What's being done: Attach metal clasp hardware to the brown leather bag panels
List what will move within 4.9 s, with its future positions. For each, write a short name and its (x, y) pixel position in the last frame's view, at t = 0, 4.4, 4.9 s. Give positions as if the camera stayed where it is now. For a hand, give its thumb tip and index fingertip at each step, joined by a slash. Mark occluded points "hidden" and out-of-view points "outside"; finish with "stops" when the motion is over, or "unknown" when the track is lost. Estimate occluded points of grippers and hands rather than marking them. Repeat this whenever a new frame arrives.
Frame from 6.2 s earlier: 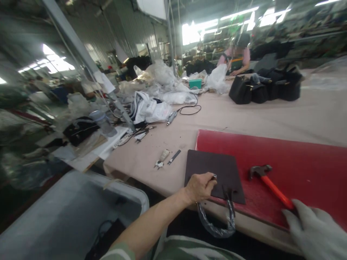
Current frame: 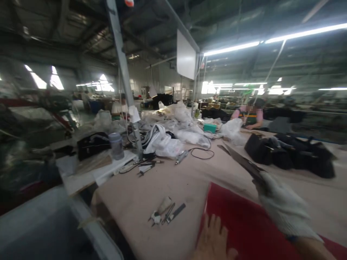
brown leather bag panel with handle: (244, 165) (207, 179) (207, 179)

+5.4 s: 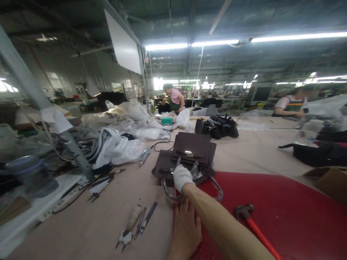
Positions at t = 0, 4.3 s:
bunch of brown leather bag panels: (192, 150) (185, 162)
right hand: (172, 174)/(176, 170) (243, 160)/(246, 155)

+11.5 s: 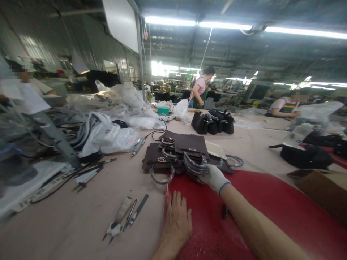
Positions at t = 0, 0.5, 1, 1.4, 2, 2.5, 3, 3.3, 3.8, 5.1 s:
tape-wrapped pronged punch: (120, 217) (120, 217) (120, 217) (120, 217) (120, 217) (120, 217) (121, 209) (113, 207) (159, 219) (169, 244)
brown leather bag panel with handle: hidden (192, 162) (195, 204) (193, 216) (195, 216) stops
left hand: (185, 209)/(185, 197) (186, 209)/(183, 199) (176, 235)/(178, 215) (167, 259)/(169, 235) outside/(165, 237) (133, 223)/(136, 218) (122, 217)/(116, 217) (120, 207)/(114, 207) (166, 227)/(162, 217) (175, 247)/(174, 237)

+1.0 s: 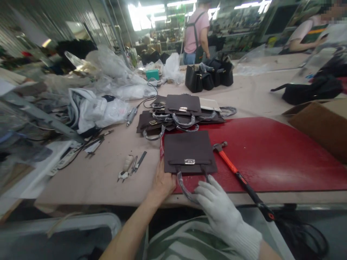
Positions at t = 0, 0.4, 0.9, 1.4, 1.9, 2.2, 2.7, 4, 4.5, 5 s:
tape-wrapped pronged punch: (126, 167) (126, 167) (126, 167) (126, 167) (127, 163) (117, 161) (152, 162) (161, 174) (160, 175) (164, 171)
brown leather bag panel with handle: (189, 152) (187, 160) (189, 159) stops
left hand: (172, 172)/(173, 160) (166, 185)/(166, 172) (166, 187)/(163, 174) (137, 169)/(139, 167) (130, 168)/(125, 169) (124, 161)/(120, 163) (160, 167)/(158, 162) (168, 176)/(166, 171) (166, 177)/(164, 172) (169, 175)/(171, 169)
right hand: (205, 201)/(193, 199) (201, 213)/(193, 214) (203, 212)/(192, 210) (180, 174)/(179, 163) (185, 174)/(178, 164) stops

